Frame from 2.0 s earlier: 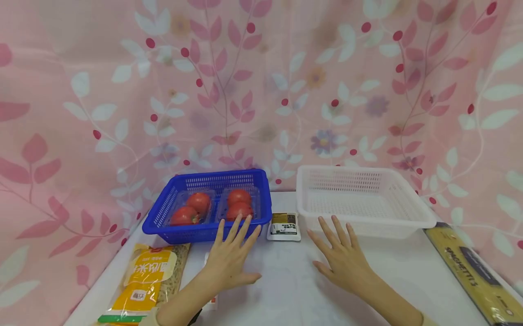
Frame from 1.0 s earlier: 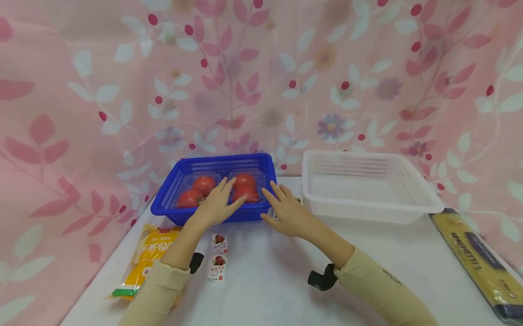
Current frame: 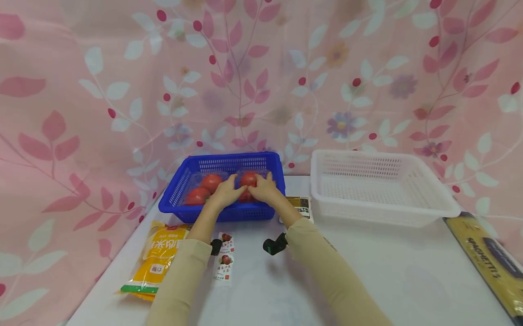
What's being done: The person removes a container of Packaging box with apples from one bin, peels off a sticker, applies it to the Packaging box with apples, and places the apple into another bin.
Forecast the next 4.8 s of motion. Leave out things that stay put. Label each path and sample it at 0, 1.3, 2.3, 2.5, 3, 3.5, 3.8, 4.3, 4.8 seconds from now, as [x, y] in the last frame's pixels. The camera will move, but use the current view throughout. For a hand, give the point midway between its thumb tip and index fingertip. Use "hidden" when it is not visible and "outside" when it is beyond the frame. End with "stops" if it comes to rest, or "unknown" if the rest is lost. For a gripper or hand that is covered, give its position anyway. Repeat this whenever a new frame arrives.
clear plastic box of red fruit: [249, 185] [248, 184] [245, 170] [248, 167] [275, 175] [304, 205] [312, 231] [313, 251] [304, 259]
left hand: [239, 180] [242, 186] [239, 171] [243, 167] [272, 180] [297, 225] [302, 253] [301, 271] [293, 277]
right hand: [250, 181] [247, 185] [246, 170] [249, 167] [279, 176] [312, 215] [324, 243] [323, 265] [315, 273]

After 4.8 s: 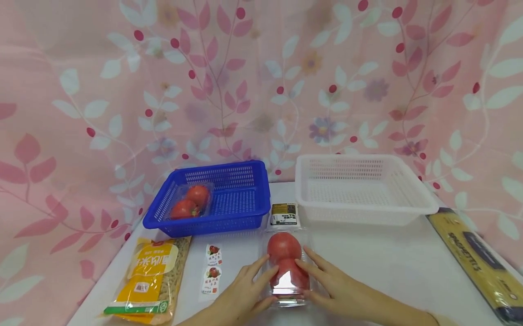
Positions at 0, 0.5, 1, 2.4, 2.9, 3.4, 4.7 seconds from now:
white fruit label sticker: [213, 254] [213, 254] [213, 254] [218, 257] [220, 259] [222, 260] [254, 233]
sticker backing strip with label: [212, 272] [212, 272] [212, 272] [216, 272] [217, 272] [220, 271] [251, 244]
left hand: [277, 284] [269, 284] [214, 244] [217, 277] [217, 282] [217, 281] [255, 251]
right hand: [298, 279] [295, 279] [301, 273] [302, 275] [301, 275] [301, 274] [274, 249]

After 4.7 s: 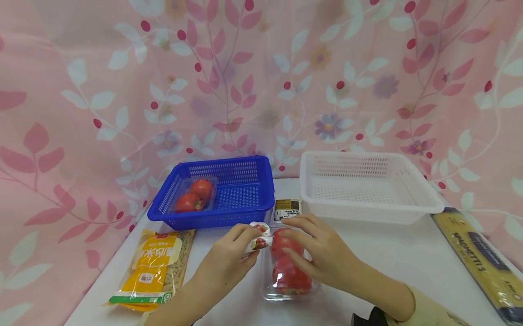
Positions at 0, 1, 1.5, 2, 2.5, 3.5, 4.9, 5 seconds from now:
white fruit label sticker: [260, 228] [288, 235] [287, 234] [289, 239] [291, 246] [302, 231] [295, 241] [295, 239]
sticker backing strip with label: [259, 238] [287, 247] [288, 245] [288, 247] [282, 244] [245, 237] [226, 271] [227, 270]
left hand: [259, 246] [288, 261] [285, 258] [284, 261] [281, 255] [242, 247] [225, 284] [226, 282]
right hand: [279, 245] [291, 257] [297, 241] [293, 231] [296, 236] [302, 229] [295, 232] [296, 230]

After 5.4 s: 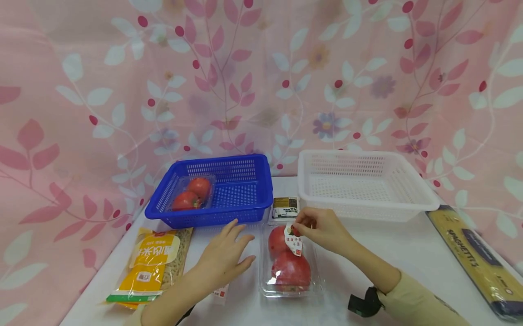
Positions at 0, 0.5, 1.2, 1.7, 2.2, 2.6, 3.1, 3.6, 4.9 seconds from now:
white fruit label sticker: [293, 238] [292, 244] [291, 245] stops
left hand: [251, 250] [280, 254] [289, 268] [288, 268] [286, 273] [284, 275] [283, 276] [279, 279] [271, 256]
right hand: [294, 228] [291, 234] [288, 236] [288, 237] [289, 236] [286, 241] [283, 248] [283, 267] [301, 254]

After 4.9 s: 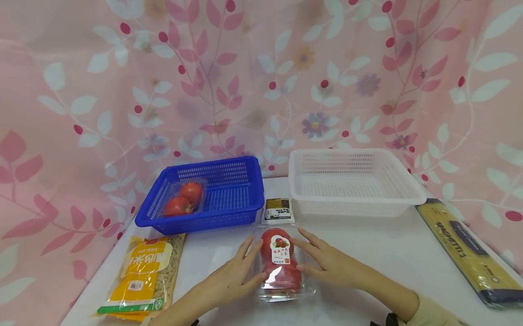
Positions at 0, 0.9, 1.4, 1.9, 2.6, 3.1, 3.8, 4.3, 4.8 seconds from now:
clear plastic box of red fruit: [280, 263] [286, 265] [299, 258] [315, 213] [349, 179] [364, 170] [366, 180] [363, 184] [361, 185]
white fruit label sticker: [280, 250] [285, 252] [299, 245] [315, 202] [350, 167] [367, 159] [368, 170] [364, 178] [362, 179]
left hand: [262, 257] [281, 271] [296, 263] [310, 218] [347, 185] [364, 173] [368, 184] [363, 191] [359, 192]
right hand: [293, 254] [288, 261] [300, 253] [317, 210] [350, 172] [366, 162] [368, 174] [364, 182] [363, 183]

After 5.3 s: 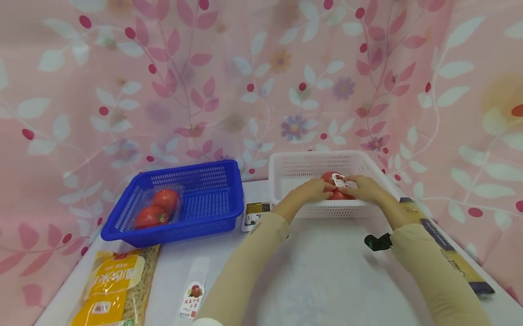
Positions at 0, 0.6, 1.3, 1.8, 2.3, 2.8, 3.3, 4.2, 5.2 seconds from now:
clear plastic box of red fruit: [159, 208] [159, 208] [159, 208] [158, 207] [159, 206] [168, 202] [182, 198] [186, 195] [191, 184]
left hand: [335, 192] [313, 203] [241, 186] [162, 191] [145, 199] [159, 202] [175, 204] [181, 200] [188, 184]
right hand: [342, 184] [340, 185] [259, 196] [200, 212] [181, 213] [179, 209] [179, 206] [184, 199] [194, 179]

